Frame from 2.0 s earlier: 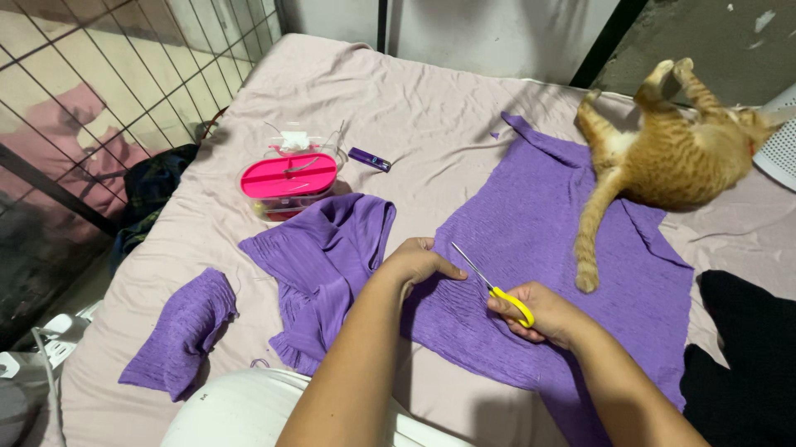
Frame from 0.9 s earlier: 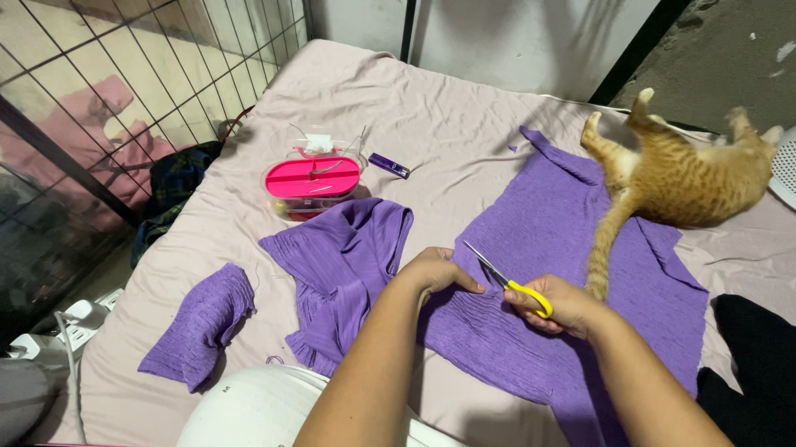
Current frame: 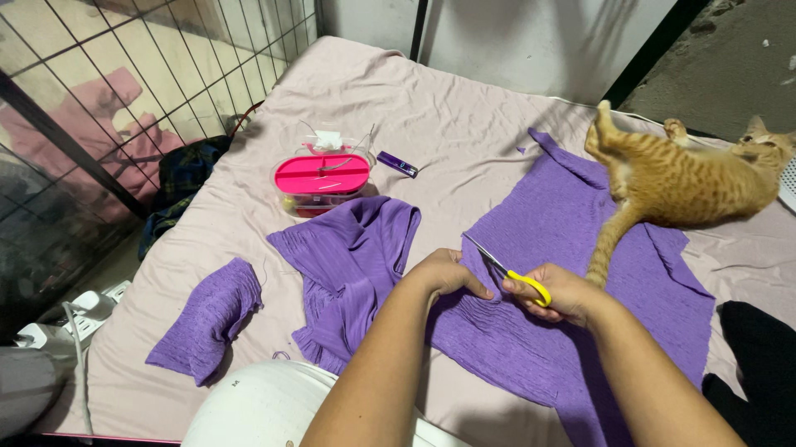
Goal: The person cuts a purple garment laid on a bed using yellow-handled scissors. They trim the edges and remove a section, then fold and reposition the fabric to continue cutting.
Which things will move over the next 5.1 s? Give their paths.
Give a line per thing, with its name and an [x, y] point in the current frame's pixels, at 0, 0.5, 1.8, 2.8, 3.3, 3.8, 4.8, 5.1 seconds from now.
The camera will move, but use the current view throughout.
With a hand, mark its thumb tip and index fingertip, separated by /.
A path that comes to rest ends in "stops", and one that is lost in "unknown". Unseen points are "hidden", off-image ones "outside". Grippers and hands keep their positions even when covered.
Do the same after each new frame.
yellow-handled scissors: [510, 274] [503, 266] [534, 281] [549, 330] [568, 334] [576, 337] stops
small ribbed purple fabric panel: [493, 340] [492, 340] [491, 338] [457, 364] [458, 362] [458, 361] [447, 340] [447, 340]
left hand: [488, 298]/[488, 279] [488, 300]/[483, 284] [474, 285]/[448, 261] [432, 269]/[423, 255] [462, 279]/[452, 273] [452, 272]/[434, 264] [319, 146]/[321, 145] [416, 240]/[397, 230]
right hand: [504, 281]/[533, 305] [499, 270]/[524, 297] [536, 305]/[547, 313] [561, 355]/[564, 334] [580, 366]/[580, 353] [578, 403]/[583, 404] [395, 174]/[395, 158] [496, 330]/[498, 325]

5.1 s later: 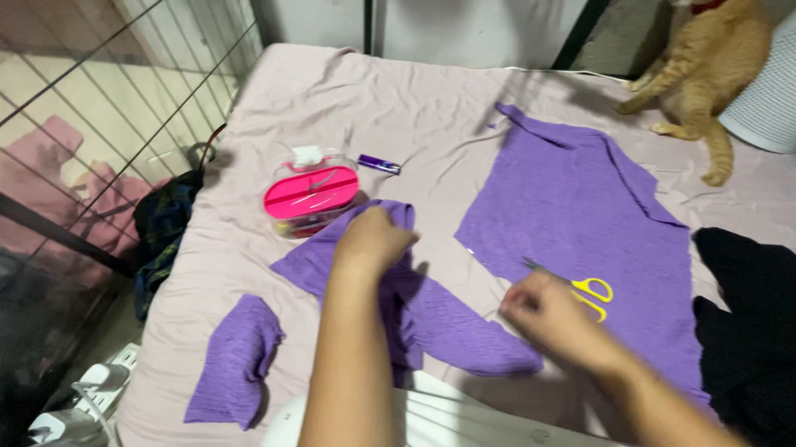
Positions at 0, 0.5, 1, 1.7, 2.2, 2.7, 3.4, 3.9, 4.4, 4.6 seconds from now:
small ribbed purple fabric panel: [465, 330] [462, 342] [510, 303] [509, 347] [497, 336] stops
left hand: [414, 238]/[392, 231] [409, 279]/[390, 264] [435, 256]/[426, 253] [440, 287]/[433, 285] [438, 248]/[426, 247] [459, 241]/[447, 236] [500, 245]/[497, 246] [503, 246]/[490, 246] [489, 239]/[483, 235] [476, 234]/[471, 231]
right hand: [508, 308]/[509, 303] [501, 340]/[496, 335] [587, 313]/[593, 320] [600, 381]/[605, 384] [550, 293]/[562, 294] [491, 268]/[493, 268] [506, 253]/[507, 248] [506, 239]/[505, 233] [349, 189]/[347, 184] [340, 188]/[334, 175]

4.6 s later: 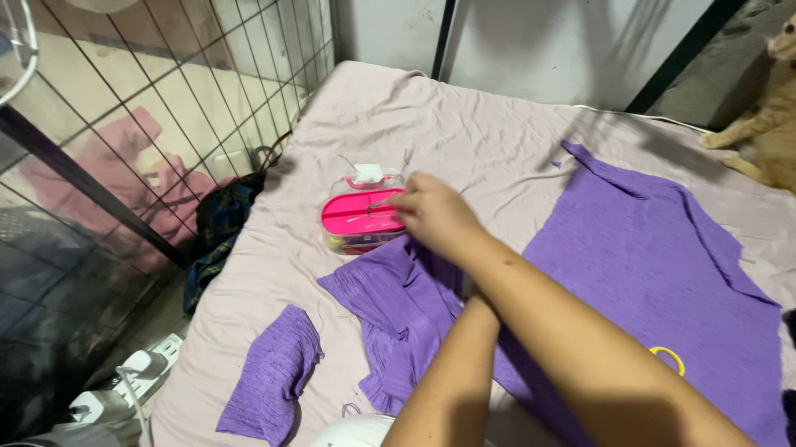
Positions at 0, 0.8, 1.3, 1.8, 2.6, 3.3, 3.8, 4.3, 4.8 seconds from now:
small ribbed purple fabric panel: [529, 385] [510, 359] [603, 377] [542, 376] [548, 374] [540, 377] [544, 382] [546, 369] [542, 357]
left hand: [525, 278]/[518, 273] [483, 331]/[460, 318] [574, 334]/[560, 334] [531, 308]/[525, 289] [488, 345]/[474, 330] [532, 312]/[522, 300] [545, 303]/[537, 292] [560, 285]/[550, 277] [482, 314]/[462, 303]
right hand: [395, 217]/[391, 204] [525, 353]/[532, 342] [648, 368]/[641, 358] [606, 428]/[610, 406] [616, 428]/[642, 430] [607, 386]/[630, 390] [587, 387]/[601, 382] [592, 377]/[600, 366] [589, 402]/[609, 396]

